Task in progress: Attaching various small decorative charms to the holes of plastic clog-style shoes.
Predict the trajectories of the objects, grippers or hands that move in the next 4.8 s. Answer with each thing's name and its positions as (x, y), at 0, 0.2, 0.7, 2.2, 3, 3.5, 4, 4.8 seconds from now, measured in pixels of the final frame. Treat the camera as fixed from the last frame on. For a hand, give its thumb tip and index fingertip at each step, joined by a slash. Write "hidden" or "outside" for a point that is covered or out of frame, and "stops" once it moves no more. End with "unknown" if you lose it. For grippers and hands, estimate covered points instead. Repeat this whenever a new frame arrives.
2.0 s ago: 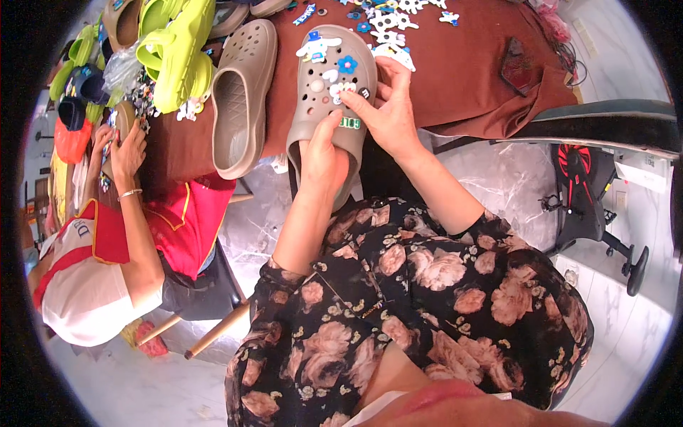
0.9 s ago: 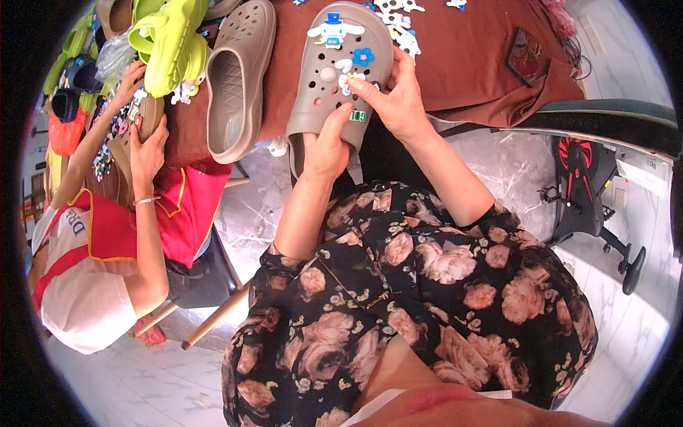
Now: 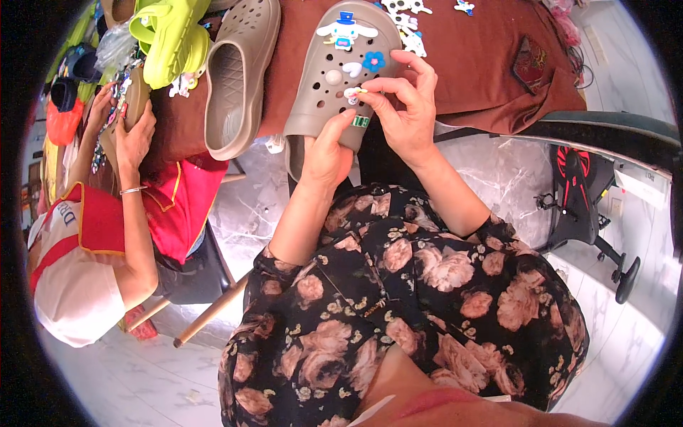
taupe clog with many charms: (336, 91) (337, 92) (343, 97) (333, 92) (322, 86) (325, 85) (317, 88) (314, 89)
white and pink bunny charm: (355, 95) (358, 92) (358, 95) (341, 79) (328, 75) (351, 67) (327, 73) (317, 70)
white dog charm with blue hat: (413, 43) (413, 43) (413, 43) (413, 43) (421, 41) (425, 40) (426, 32) (430, 31)
left hand: (351, 114)/(339, 84) (353, 116)/(340, 84) (356, 124)/(347, 91) (260, 97)/(315, 60) (263, 89)/(298, 61) (285, 81)/(315, 53) (269, 94)/(296, 68) (264, 97)/(289, 72)
right hand: (361, 99)/(372, 89) (362, 100)/(383, 74) (363, 95)/(394, 59) (591, 331)/(545, 321) (418, 59)/(420, 54) (430, 49)/(436, 38) (431, 47)/(434, 45) (430, 38)/(439, 31)

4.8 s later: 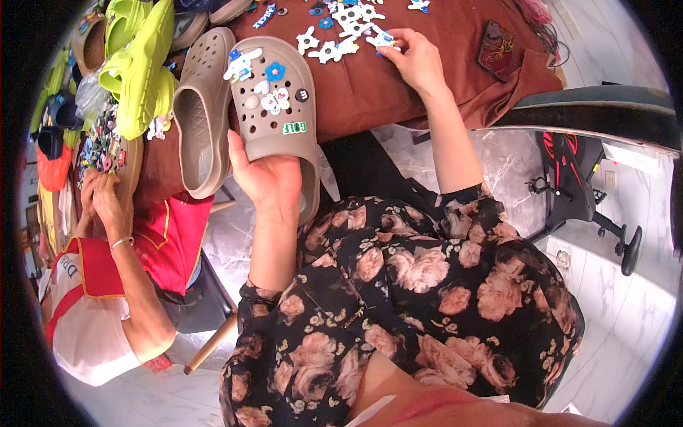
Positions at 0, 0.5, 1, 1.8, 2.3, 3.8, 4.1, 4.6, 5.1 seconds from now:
taupe clog with many charms: (275, 120) (287, 115) (293, 116) (321, 91) (299, 76) (285, 96) (288, 100) (277, 100) (281, 102)
white and pink bunny charm: (275, 100) (294, 97) hidden hidden hidden (310, 76) (314, 80) (284, 80) (290, 87)
white dog charm with blue hat: (381, 39) (375, 51) (293, 124) (299, 129) (288, 91) (280, 99) (284, 101) (253, 101) (256, 110)
left hand: (230, 135)/(250, 106) (242, 127)/(267, 94) (258, 126)/(287, 96) (289, 121)/(314, 103) (287, 99)/(298, 83) (263, 100)/(278, 70) (260, 101)/(281, 76) (235, 99)/(258, 73) (234, 117)/(261, 86)
right hand: (385, 46)/(394, 36) (394, 53)/(389, 45) (320, 116)/(317, 85) (317, 117)/(326, 106) (301, 87)/(308, 71) (330, 59)/(340, 42) (334, 67)/(339, 52) (326, 79)/(323, 65) (387, 38)/(387, 37)

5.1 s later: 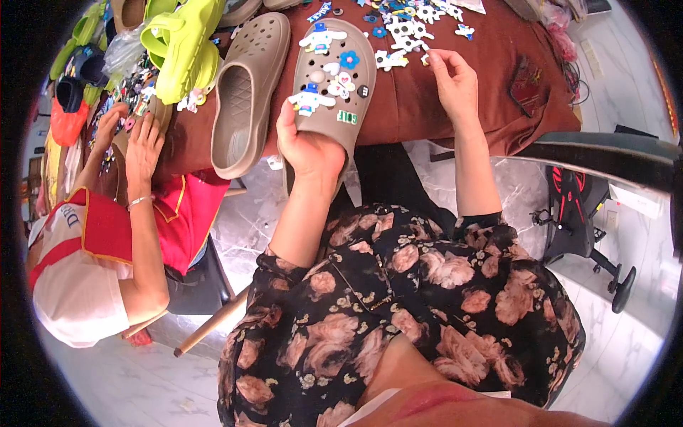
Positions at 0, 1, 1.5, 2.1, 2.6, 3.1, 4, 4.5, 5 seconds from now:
taupe clog with many charms: (331, 98) (336, 125) (332, 125) (329, 114) (334, 106) (327, 114) (437, 89) (486, 81) (501, 26)
white and pink bunny charm: (341, 85) (375, 108) (369, 117) (361, 103) (355, 90) (341, 84) hidden hidden hidden
white dog charm with blue hat: (311, 100) (340, 122) (338, 129) (333, 117) (327, 101) (318, 100) hidden hidden hidden
blue flower charm: hidden hidden (344, 84) (331, 74) (323, 67) (306, 72) hidden hidden hidden
left hand: (283, 103)/(311, 78) (292, 122)/(344, 82) (300, 139)/(352, 86) (297, 116)/(338, 76) (313, 97)/(339, 75) (294, 104)/(319, 78) (331, 190)/(348, 166) (259, 119)/(243, 99) (276, 95)/(262, 79)
right hand: (433, 56)/(432, 55) (347, 79)/(334, 68) (351, 83)/(331, 68) (336, 26)/(323, 20) (386, 89)/(393, 63) (385, 106)/(385, 84) (464, 100)/(466, 84) (512, 86)/(519, 80) (526, 27)/(526, 23)

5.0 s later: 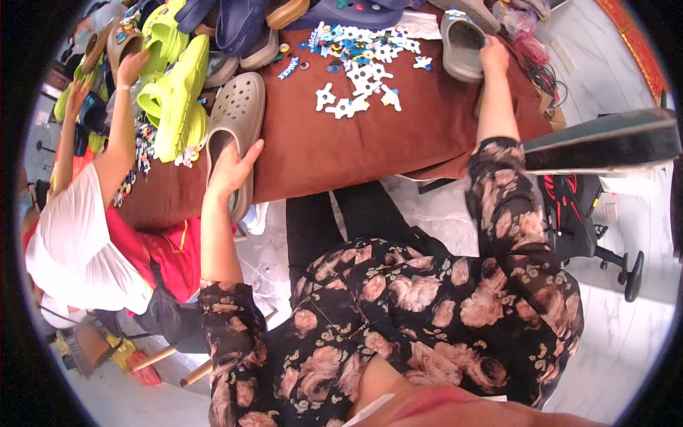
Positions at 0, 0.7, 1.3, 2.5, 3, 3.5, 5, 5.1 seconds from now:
plain taupe clog: (234, 139) (274, 162) (276, 148) (303, 157) (307, 156) (305, 155) hidden (303, 154)
left hand: (258, 146)/(246, 132) (316, 178)/(292, 163) (302, 139)/(304, 116) (324, 136)/(322, 114) (330, 127)/(324, 106) (330, 132)/(327, 113) unknown
right hand: (486, 41)/(487, 37) (327, 117)/(329, 99) (307, 149)/(310, 121) (336, 89)/(339, 89) (334, 91)/(335, 84) (320, 100)/(328, 86) (324, 87)/(337, 70) (326, 91)/(337, 73)

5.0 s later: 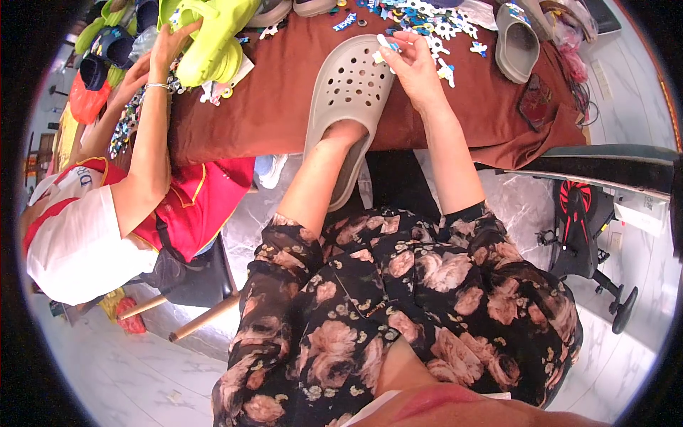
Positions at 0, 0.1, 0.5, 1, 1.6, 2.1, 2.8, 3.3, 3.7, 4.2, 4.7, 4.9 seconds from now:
plain taupe clog: hidden (345, 112) (344, 114) (343, 115) (343, 116) (347, 124) (344, 127) (346, 124) (346, 122) (327, 123) (327, 121) (317, 126)
white dog charm with blue hat: (383, 50) (383, 52) (384, 60) (383, 59) (382, 60) (383, 63) (381, 64) (377, 60) (385, 60) (358, 60) (353, 58) (340, 59)
right hand: (383, 49)/(397, 36) (384, 53)/(396, 39) (384, 57)/(393, 46) (388, 56)/(390, 46) (385, 58)/(384, 45) (384, 62)/(382, 48) (383, 64)/(383, 43) (377, 65)/(381, 42) (389, 62)/(393, 44) (355, 63)/(365, 46) (351, 60)/(363, 43) (336, 62)/(347, 46)

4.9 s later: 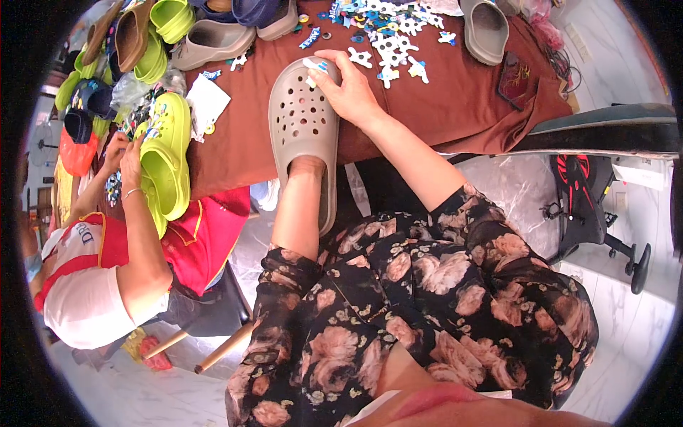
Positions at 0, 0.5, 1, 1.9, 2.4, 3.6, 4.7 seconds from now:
plain taupe clog: (305, 141) (311, 140) (315, 140) (315, 139) (313, 139) (319, 142) (325, 143)
white dog charm with blue hat: (316, 72) (333, 72) (339, 71) hidden hidden hidden (351, 77)
left hand: (316, 109)/(310, 89) (329, 104)/(322, 84) (335, 108)/(327, 86) (299, 98)/(314, 77) (293, 100)/(307, 77) (303, 105)/(316, 85) (328, 117)/(319, 94)
right hand: (313, 76)/(321, 58) (345, 60)/(335, 55) (328, 37)/(329, 32) (303, 84)/(305, 66) (300, 90)/(295, 68) (306, 84)/(294, 65) (367, 39)/(374, 36)

